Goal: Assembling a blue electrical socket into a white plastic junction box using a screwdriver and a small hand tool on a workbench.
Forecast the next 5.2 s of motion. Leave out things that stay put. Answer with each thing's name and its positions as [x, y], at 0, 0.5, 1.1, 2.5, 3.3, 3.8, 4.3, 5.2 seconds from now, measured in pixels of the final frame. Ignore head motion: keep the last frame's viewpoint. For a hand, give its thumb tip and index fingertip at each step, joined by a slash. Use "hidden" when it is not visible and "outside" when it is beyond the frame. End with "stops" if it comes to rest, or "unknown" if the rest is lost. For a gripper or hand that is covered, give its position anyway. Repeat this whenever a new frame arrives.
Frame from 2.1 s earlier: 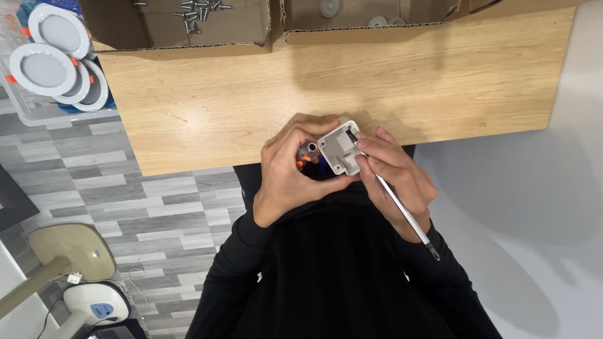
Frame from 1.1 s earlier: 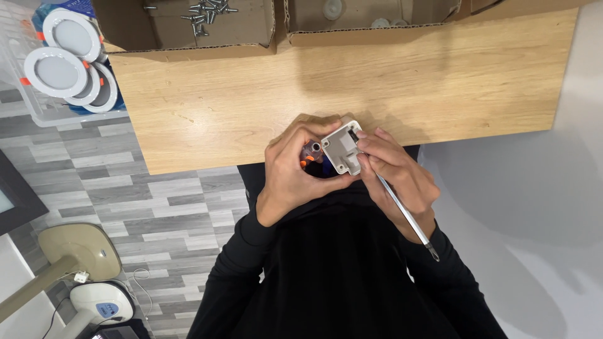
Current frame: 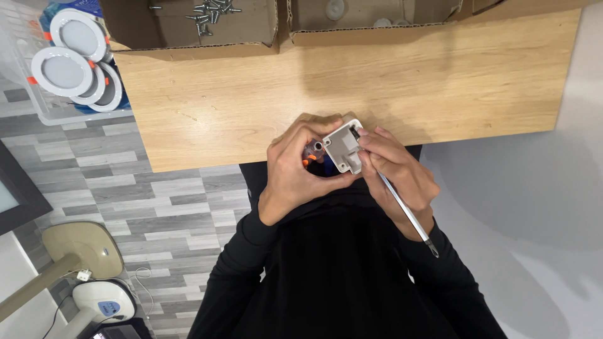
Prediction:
metal screwdriver shaft: [396, 196] [395, 196] [396, 197] [388, 198] [384, 198] [379, 200] [388, 198] [380, 195]

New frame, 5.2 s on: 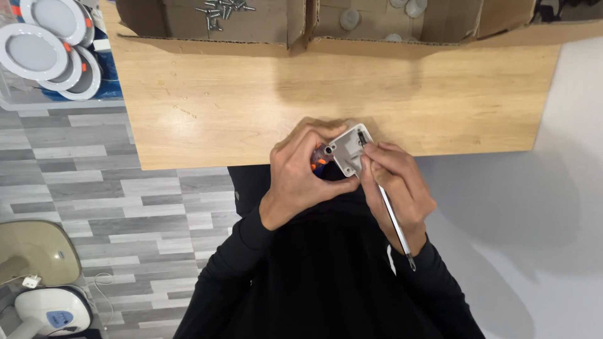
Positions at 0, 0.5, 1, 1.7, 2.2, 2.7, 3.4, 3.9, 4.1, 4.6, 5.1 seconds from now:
white plastic junction box: [351, 149] [349, 149] [350, 149] [351, 147] [349, 143] [347, 142] [350, 149] [350, 152] [350, 154] [354, 177] [356, 296]
metal screwdriver shaft: [387, 202] [385, 202] [401, 195] [412, 179] [413, 177] [411, 178] [406, 184] [403, 189] [400, 191] [465, 214] [464, 248]
orange screwdriver handle: [321, 157] [320, 158] [320, 156] [322, 158] [322, 157] [322, 155] [325, 155] [325, 154] [324, 156] [319, 180] [305, 316]
left hand: [370, 169]/[328, 155] [368, 165]/[329, 154] [367, 164]/[329, 153] [359, 160]/[323, 157] [358, 156]/[324, 155] [353, 154]/[324, 150] [353, 161]/[325, 152] [357, 167]/[327, 149] [359, 170]/[331, 149] [362, 202]/[337, 155] [364, 327]/[320, 310]
right hand: [358, 154]/[367, 164] [358, 152]/[365, 164] [364, 152]/[375, 160] [365, 140]/[377, 149] [367, 137]/[378, 143] [370, 144]/[380, 153] [368, 147]/[378, 159] [365, 147]/[376, 160] [365, 150]/[375, 162] [437, 170]/[444, 180] [441, 213]/[453, 222]

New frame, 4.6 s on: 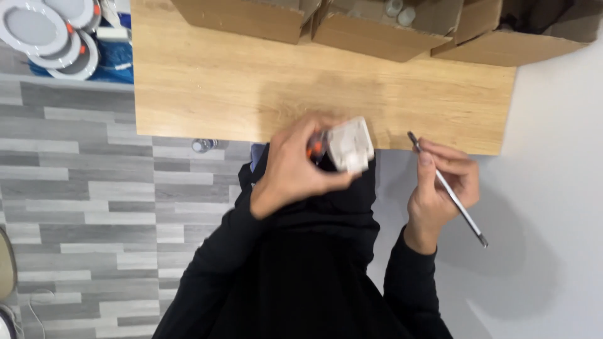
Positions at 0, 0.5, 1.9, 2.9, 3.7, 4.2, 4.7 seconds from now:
white plastic junction box: [350, 145] [350, 248] [329, 207] [338, 143] [442, 134] [440, 187] [407, 184]
metal screwdriver shaft: [448, 188] [446, 225] [412, 236] [431, 197] [485, 170] [451, 187] [426, 185]
orange screwdriver handle: [317, 147] [297, 268] [286, 219] [294, 157] [298, 190] [306, 190] [344, 222]
left hand: [355, 172]/[336, 123] [356, 282]/[314, 259] [348, 235]/[302, 216] [350, 170]/[307, 160] [337, 201]/[309, 196] [347, 194]/[322, 196] [389, 219]/[387, 197]
right hand: [423, 148]/[429, 159] [425, 191]/[437, 200] [388, 216]/[396, 205] [424, 180]/[415, 165] [439, 146]/[478, 148] [465, 198]/[433, 154] [434, 192]/[408, 154]

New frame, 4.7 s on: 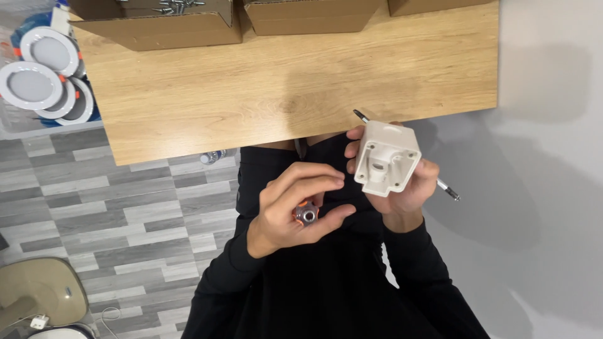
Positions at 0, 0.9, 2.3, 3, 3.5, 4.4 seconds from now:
white plastic junction box: [386, 158] [346, 143] hidden hidden hidden hidden
metal screwdriver shaft: [407, 155] [403, 147] outside [370, 164] [362, 171] [328, 218]
orange screwdriver handle: [305, 214] [265, 183] [272, 204] [272, 189] [276, 194] [298, 223]
left hand: [354, 202]/[344, 180] [310, 187]/[294, 160] [271, 195]/[292, 189] [282, 189]/[293, 176] [291, 194]/[294, 180] [321, 230]/[305, 232]
right hand: [417, 162]/[382, 126] [349, 170]/[397, 152] outside [374, 148]/[330, 170] [355, 158]/[316, 178] [289, 214]/[305, 231]

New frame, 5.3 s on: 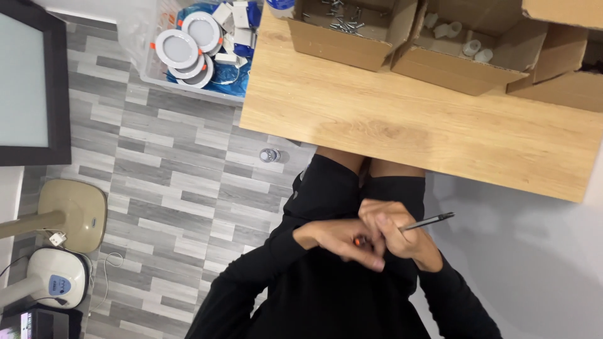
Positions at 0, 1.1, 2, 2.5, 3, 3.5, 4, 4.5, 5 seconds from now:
metal screwdriver shaft: [415, 225] [424, 304] [394, 124] [393, 126] [388, 120] stops
orange screwdriver handle: [362, 241] [370, 250] [350, 111] [350, 113] [331, 105] stops
white box with blue socket: hidden hidden hidden hidden hidden hidden hidden [236, 73] [218, 120]
left hand: [381, 264]/[378, 263] [377, 276]/[372, 249] [366, 125]/[359, 106] [367, 127]/[359, 106] [269, 63]/[263, 50] [267, 75]/[260, 69] [269, 72]/[266, 69] [251, 75]/[235, 65] [226, 130]/[198, 105]
right hand: [380, 212]/[380, 245] [371, 270]/[356, 228] [471, 136]/[469, 135] [470, 135]/[468, 138] [474, 135]/[472, 136] [473, 130]/[470, 133] [474, 130]/[467, 136] [475, 134]/[470, 136] [472, 139]/[467, 140]

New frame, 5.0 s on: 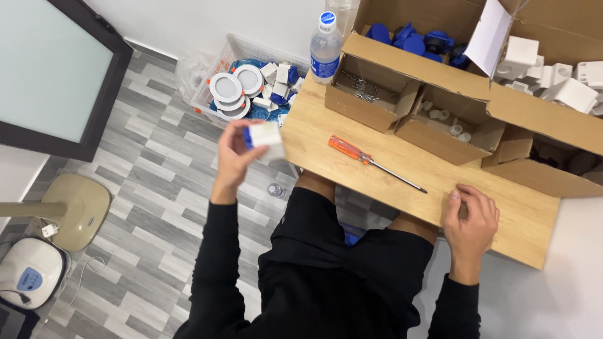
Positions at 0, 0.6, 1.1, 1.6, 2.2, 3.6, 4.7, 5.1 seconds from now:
white box with blue socket: [264, 139] [394, 195] [396, 192] [401, 193] [420, 195] [414, 193] [407, 184] [406, 184]
small white threaded cap: hidden hidden hidden hidden hidden hidden [419, 158] [407, 108]
left hand: [267, 148]/[253, 126] [392, 209]/[412, 190] [400, 202]/[417, 188] [414, 198]/[409, 185] [420, 192]/[425, 193] [412, 195]/[421, 199] [424, 172]/[425, 153] [398, 97]/[423, 96]
right hand: [456, 194]/[453, 195] [417, 215]/[434, 199] [390, 205]/[410, 177] [391, 202]/[411, 182] [395, 198]/[415, 182] [398, 198]/[418, 179] stops

